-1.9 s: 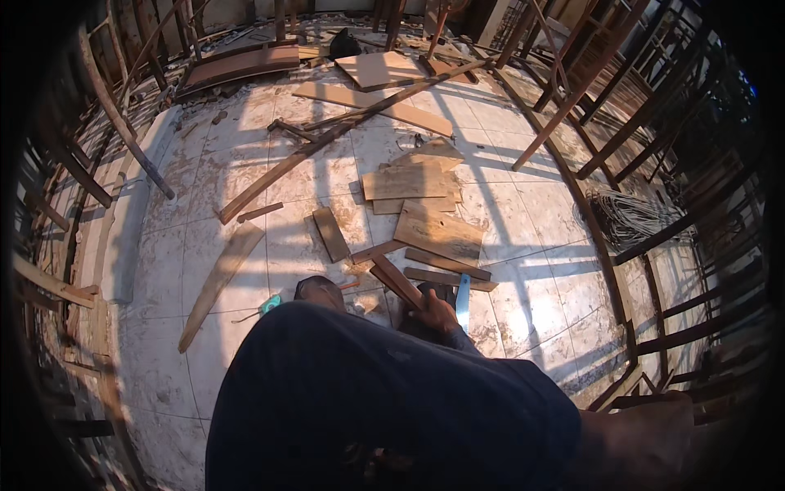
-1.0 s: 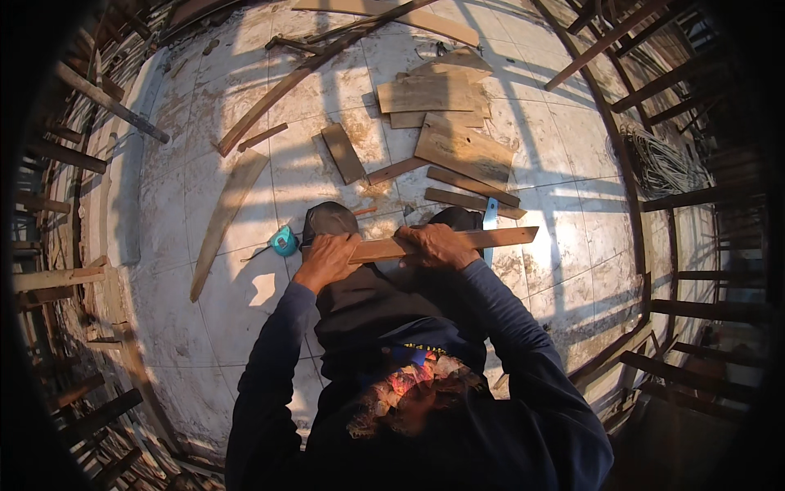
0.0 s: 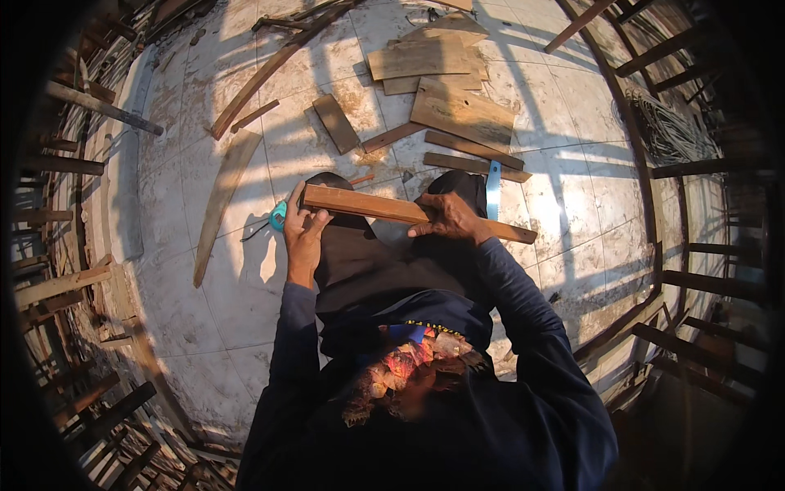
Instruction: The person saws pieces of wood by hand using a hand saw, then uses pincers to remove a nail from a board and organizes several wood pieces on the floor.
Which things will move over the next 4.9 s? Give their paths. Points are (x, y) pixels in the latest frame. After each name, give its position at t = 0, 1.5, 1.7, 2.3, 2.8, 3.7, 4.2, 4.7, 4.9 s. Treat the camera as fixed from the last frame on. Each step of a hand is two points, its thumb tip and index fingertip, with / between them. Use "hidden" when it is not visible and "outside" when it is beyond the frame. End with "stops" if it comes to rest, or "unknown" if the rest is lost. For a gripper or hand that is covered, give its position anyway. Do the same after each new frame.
long reddish-brown wood strip with angled end: (420, 215) (422, 246) (421, 246) (426, 247) (437, 246) (402, 179) (360, 137) (346, 127) (344, 128)
left hand: (331, 213)/(311, 184) (312, 235)/(309, 228) (312, 235)/(307, 228) (317, 239)/(308, 229) (317, 224)/(306, 216) (340, 225)/(325, 204) (327, 167)/(317, 153) (318, 158)/(313, 151) (318, 158)/(313, 151)
right hand: (414, 236)/(423, 208) (413, 250)/(412, 231) (415, 246)/(410, 233) (414, 246)/(409, 234) (411, 254)/(408, 234) (410, 178)/(401, 167) (379, 131)/(373, 124) (364, 117)/(358, 106) (364, 118)/(360, 107)

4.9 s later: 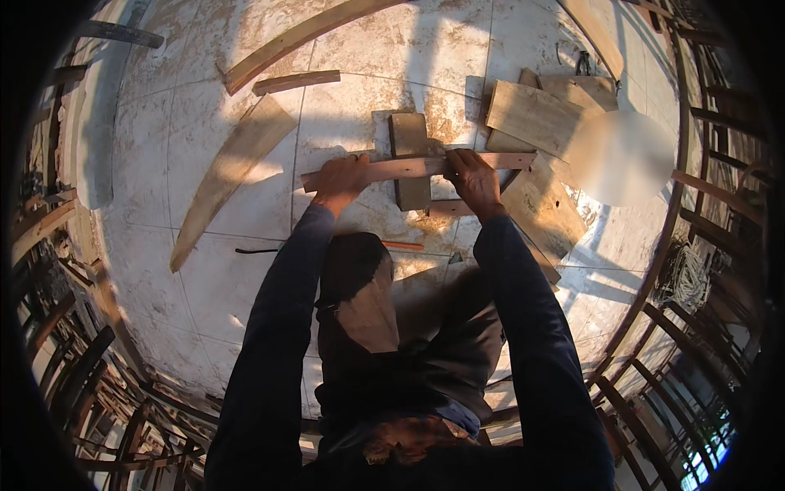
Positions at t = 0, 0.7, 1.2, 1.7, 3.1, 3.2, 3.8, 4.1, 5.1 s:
long reddish-brown wood strip with angled end: (417, 167) (421, 165) (422, 166) (402, 163) (402, 152) (405, 150) (396, 148) stops
hand saw with stars-and-stripes handle: (515, 352) (515, 352) (515, 352) (515, 352) (524, 314) (507, 324) (490, 332) (493, 332) (500, 401)
left hand: (363, 179)/(360, 165) (373, 163)/(373, 160) (410, 174)/(387, 153) (395, 166)/(369, 158) (397, 141)/(379, 114) (399, 140)/(382, 111) (391, 245)/(377, 212) (354, 282)/(329, 258) (373, 266)/(365, 244)
right hand: (449, 171)/(452, 156) (458, 172)/(455, 154) (455, 171)/(453, 154) (427, 164)/(426, 151) (498, 320)/(507, 318) (479, 344)/(487, 343) (432, 326)/(442, 320) (436, 334)/(444, 327) (474, 411)/(482, 406)

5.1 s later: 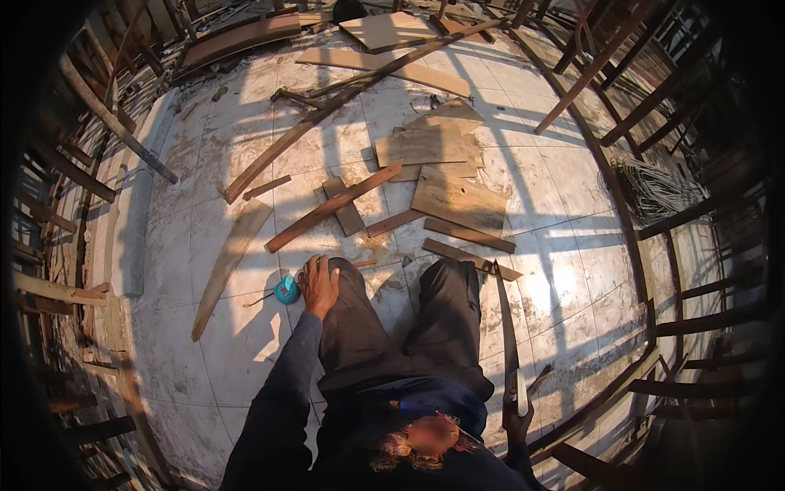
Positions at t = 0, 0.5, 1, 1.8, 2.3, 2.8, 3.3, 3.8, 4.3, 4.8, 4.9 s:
long reddish-brown wood strip with angled end: (334, 205) (335, 205) (333, 211) (334, 213) (334, 211) (338, 203) (415, 209) stops
hand saw with stars-and-stripes handle: (512, 350) (497, 245) (382, 211) (383, 210) (379, 211) (376, 206) (479, 211) (459, 204) (487, 223) stops
left hand: (335, 269)/(325, 254) (334, 185)/(309, 188) (340, 189)/(315, 185) (340, 192)/(332, 193) (341, 191)/(326, 191) (343, 184)/(321, 173) (374, 166)/(366, 150) (581, 341)/(601, 343) (579, 424)/(583, 413) (600, 433)/(603, 425) (604, 433)/(607, 425)
right hand: (511, 399)/(518, 390) (513, 328)/(509, 330) (399, 266)/(410, 247) (415, 268)/(417, 249) (406, 268)/(407, 247) (387, 254)/(396, 229) (446, 252)/(454, 222) (424, 227)/(427, 215) (451, 239)/(459, 221) (492, 236)/(493, 230) (499, 233)/(499, 230)

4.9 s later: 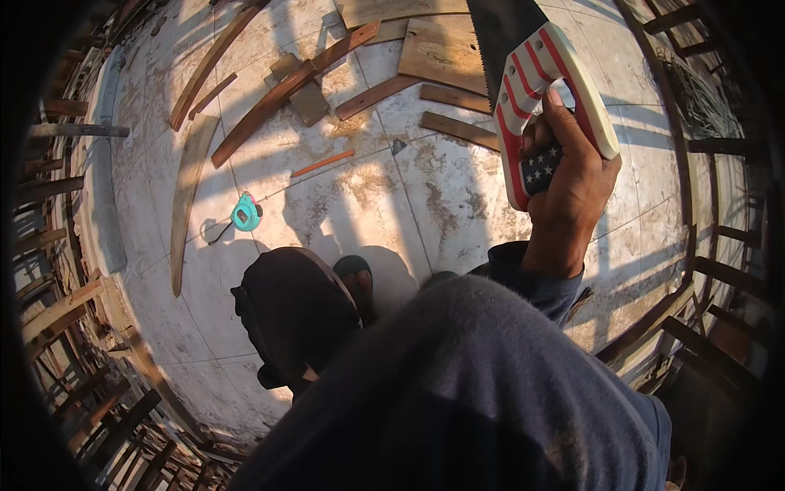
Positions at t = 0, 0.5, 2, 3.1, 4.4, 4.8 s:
hand saw with stars-and-stripes handle: (521, 55) (519, 53) (439, 44) (352, 110) (368, 134) (384, 148)
left hand: (646, 463)/(654, 451) (625, 384)/(630, 380) (291, 91)/(279, 102) (297, 65)/(277, 81) stops
right hand: (551, 93)/(548, 89) (563, 99)/(557, 98) (476, 115)/(485, 118) (379, 169)/(387, 138) (394, 187)/(395, 161) (407, 199)/(410, 171)

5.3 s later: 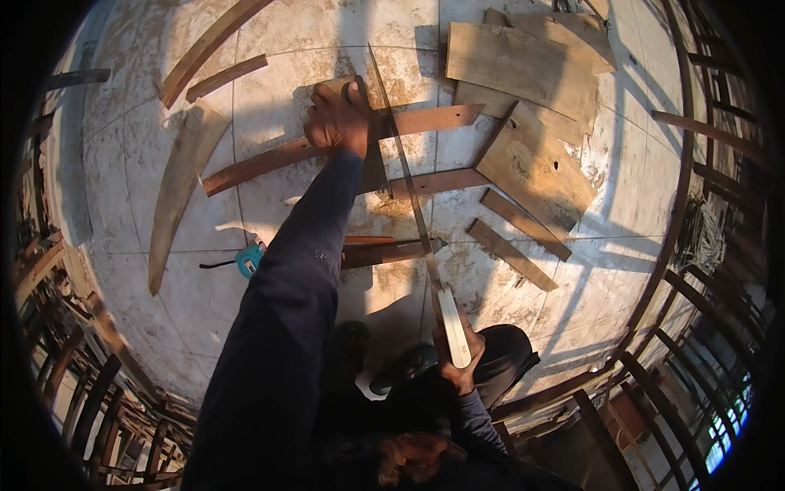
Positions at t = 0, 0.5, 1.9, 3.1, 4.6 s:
hand saw with stars-and-stripes handle: (423, 233) (417, 202) (416, 231) (410, 194) (417, 216)
right hand: (436, 317)/(449, 287) (429, 298)/(441, 274) (423, 313)/(437, 289) (422, 297)/(434, 270) (424, 294)/(435, 265)

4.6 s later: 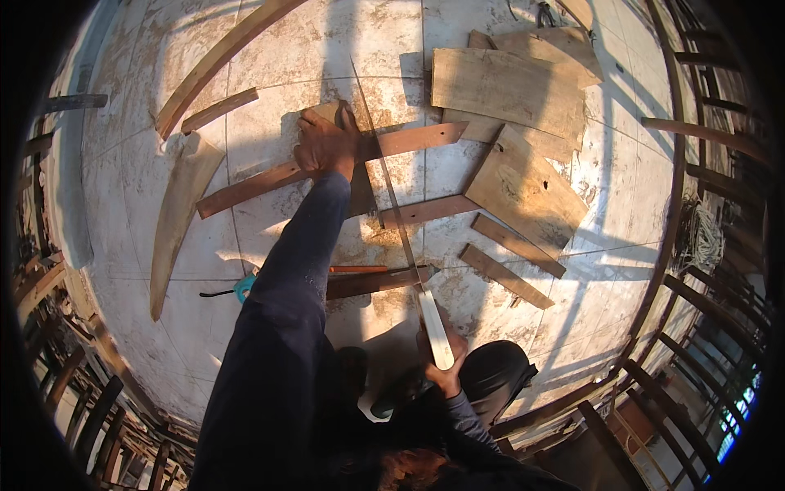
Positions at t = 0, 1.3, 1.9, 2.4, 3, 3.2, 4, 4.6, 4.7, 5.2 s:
hand saw with stars-and-stripes handle: (407, 245) (407, 243) (400, 234) (411, 256) (410, 240) (413, 251) (394, 208) (393, 203) (395, 199) (421, 259)
right hand: (417, 321)/(427, 293) (416, 319)/(424, 298) (418, 320)/(429, 291) (425, 330)/(439, 295) (424, 316)/(436, 284) (426, 321)/(440, 291) (405, 294)/(415, 267) (406, 288)/(419, 258) (408, 284)/(421, 254) (433, 324)/(444, 289)

